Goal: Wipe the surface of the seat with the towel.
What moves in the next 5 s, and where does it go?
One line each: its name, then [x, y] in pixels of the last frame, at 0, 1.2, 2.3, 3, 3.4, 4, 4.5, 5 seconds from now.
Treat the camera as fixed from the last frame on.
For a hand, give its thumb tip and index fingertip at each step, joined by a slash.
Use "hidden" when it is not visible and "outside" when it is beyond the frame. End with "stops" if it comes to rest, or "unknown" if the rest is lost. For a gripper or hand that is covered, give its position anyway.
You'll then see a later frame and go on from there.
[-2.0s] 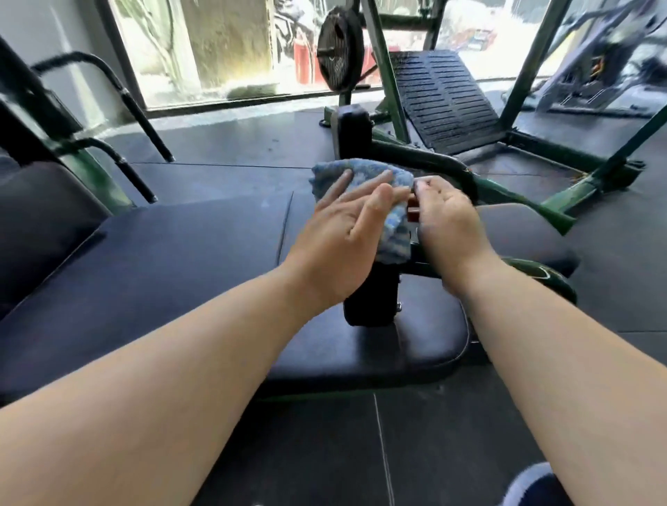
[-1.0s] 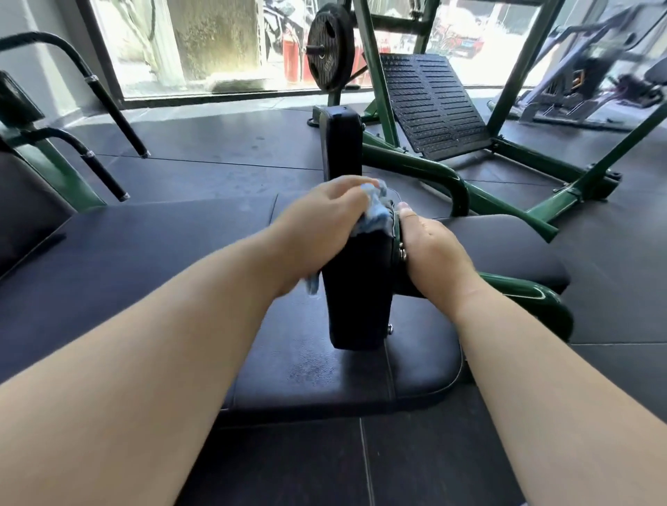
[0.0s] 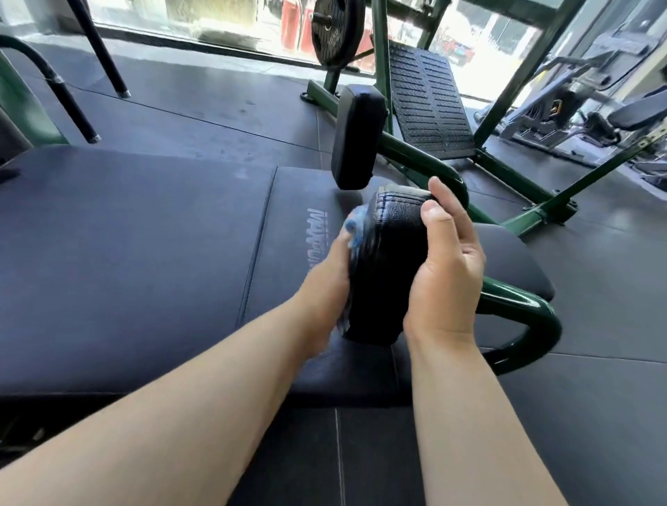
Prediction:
blue and white striped towel: [353, 245] [354, 227] [341, 359] [339, 378] [407, 307] [430, 346] [407, 288] [359, 349]
left hand: [362, 228]/[395, 252] [382, 182]/[413, 223] [332, 363]/[341, 347] [352, 347]/[345, 346] [409, 324]/[411, 279] [329, 299]/[333, 291] [295, 315]/[317, 300] [290, 316]/[315, 307]
right hand: [425, 203]/[424, 179] [427, 211]/[452, 177] [431, 208]/[427, 188] [379, 335]/[363, 369] [433, 306]/[414, 297] [446, 321]/[470, 325] [393, 317]/[394, 295] [358, 379]/[346, 368]

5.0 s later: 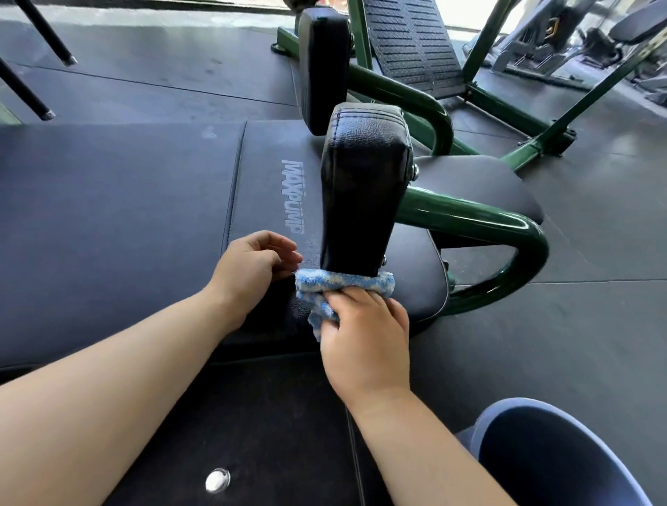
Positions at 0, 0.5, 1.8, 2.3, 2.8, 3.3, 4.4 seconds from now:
blue and white striped towel: [339, 289] [273, 294] [309, 289] [311, 283] [325, 130] [387, 88] [295, 48]
left hand: [269, 267]/[293, 255] [235, 252]/[253, 237] [320, 240]/[329, 269] [325, 244]/[341, 265] [366, 60]/[376, 106] [416, 10]/[399, 74] [289, 4]/[295, 15]
right hand: [340, 318]/[328, 309] [280, 338]/[271, 311] [380, 240]/[366, 230] [383, 240]/[366, 231] [418, 129]/[391, 130] [414, 131]/[379, 161] [293, 49]/[291, 80]

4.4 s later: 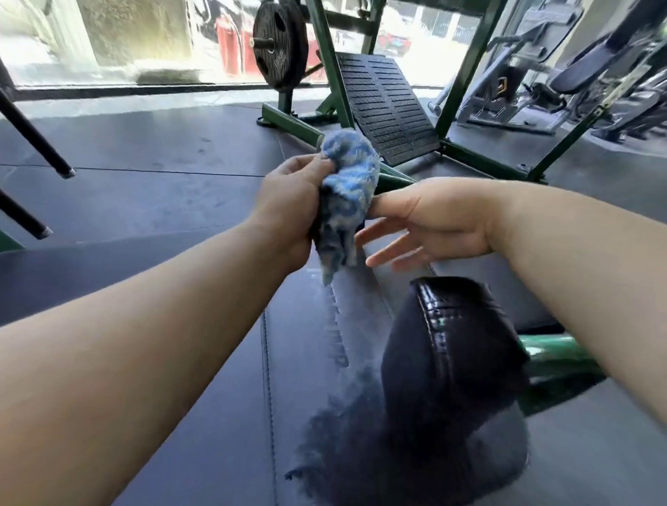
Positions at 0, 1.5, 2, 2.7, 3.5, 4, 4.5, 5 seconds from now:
blue and white striped towel: [344, 198] [360, 121] [352, 126] [344, 122] [320, 211] [316, 175] [323, 138] [308, 163]
left hand: [337, 161]/[343, 169] [357, 118]/[358, 136] [343, 121]/[345, 137] [337, 114]/[342, 131] [318, 171]/[335, 186] [321, 143]/[339, 161] [328, 135]/[336, 147] [315, 168]/[325, 185]
right hand: [349, 209]/[345, 232] [362, 167]/[361, 169] [365, 170]/[366, 178] [359, 136]/[347, 163] [342, 121]/[329, 143] [358, 115]/[341, 131] [346, 127]/[335, 140] [350, 128]/[341, 139]

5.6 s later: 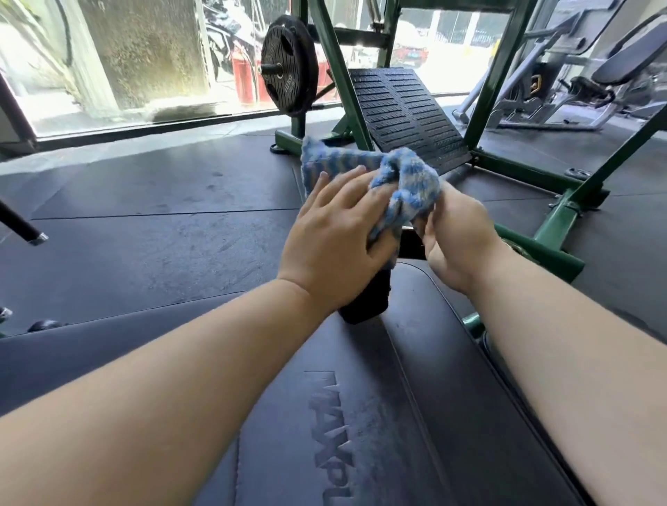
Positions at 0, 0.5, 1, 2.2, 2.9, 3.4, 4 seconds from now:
blue and white striped towel: [380, 188] [390, 218] [376, 332] [315, 327] [317, 330] [330, 348] [319, 322]
left hand: [387, 235]/[397, 200] [385, 264]/[408, 232] [359, 353]/[382, 337] [342, 341]/[337, 333] [354, 335]/[353, 307] [343, 352]/[332, 326] [350, 335]/[346, 298]
right hand: [416, 184]/[396, 183] [425, 244]/[412, 265] [426, 267]/[414, 294] [402, 272]/[389, 290] [396, 276]/[383, 292] [394, 281]/[386, 299] [392, 282]/[383, 301]

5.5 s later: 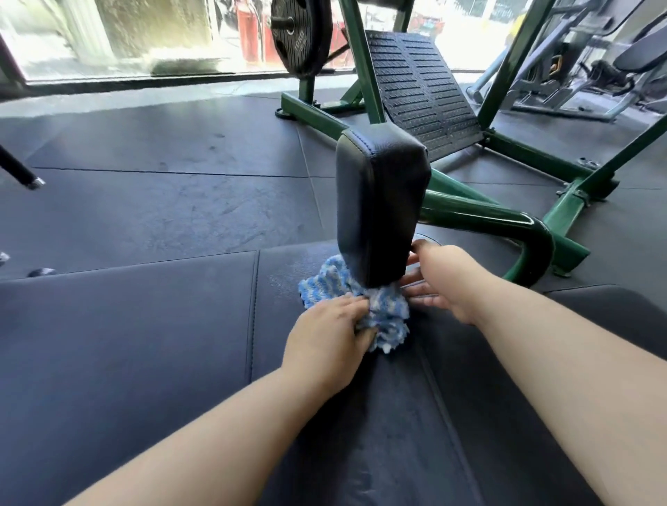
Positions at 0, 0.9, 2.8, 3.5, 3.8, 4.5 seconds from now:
blue and white striped towel: [360, 300] [337, 238] [379, 206] [375, 167] [389, 209] [329, 200]
left hand: [373, 320]/[373, 315] [340, 213]/[351, 215] [389, 246]/[414, 213] [394, 242]/[421, 211] [388, 240]/[413, 229] [339, 156]/[362, 203]
right hand: [407, 247]/[397, 266] [436, 171]/[409, 167] [471, 161]/[422, 184] [460, 173]/[420, 184] [455, 175]/[424, 178] [444, 174]/[415, 178]

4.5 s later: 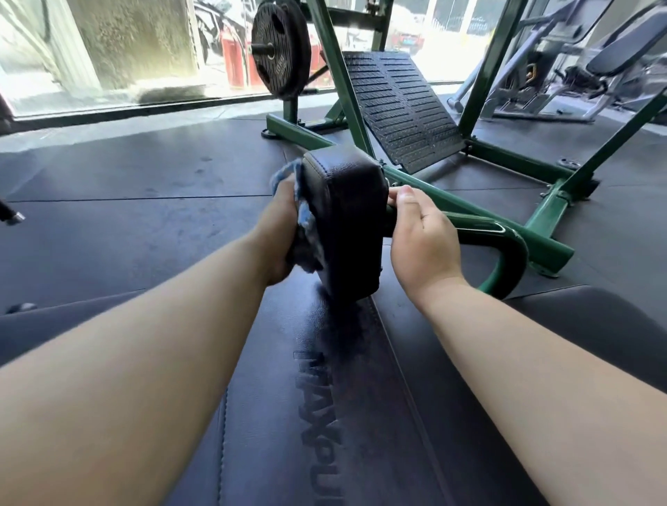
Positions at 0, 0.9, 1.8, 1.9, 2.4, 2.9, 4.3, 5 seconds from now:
blue and white striped towel: [300, 219] [346, 323] [313, 356] [298, 366] [186, 485] outside outside outside
left hand: [307, 176]/[332, 221] [355, 301]/[355, 289] [309, 315]/[336, 328] [291, 321]/[329, 330] [186, 394]/[188, 418] outside/[7, 497] outside outside
right hand: [408, 190]/[382, 193] [393, 266]/[384, 282] [362, 317]/[368, 337] [349, 328]/[361, 352] [262, 399]/[255, 299] [103, 349]/[91, 359] outside outside

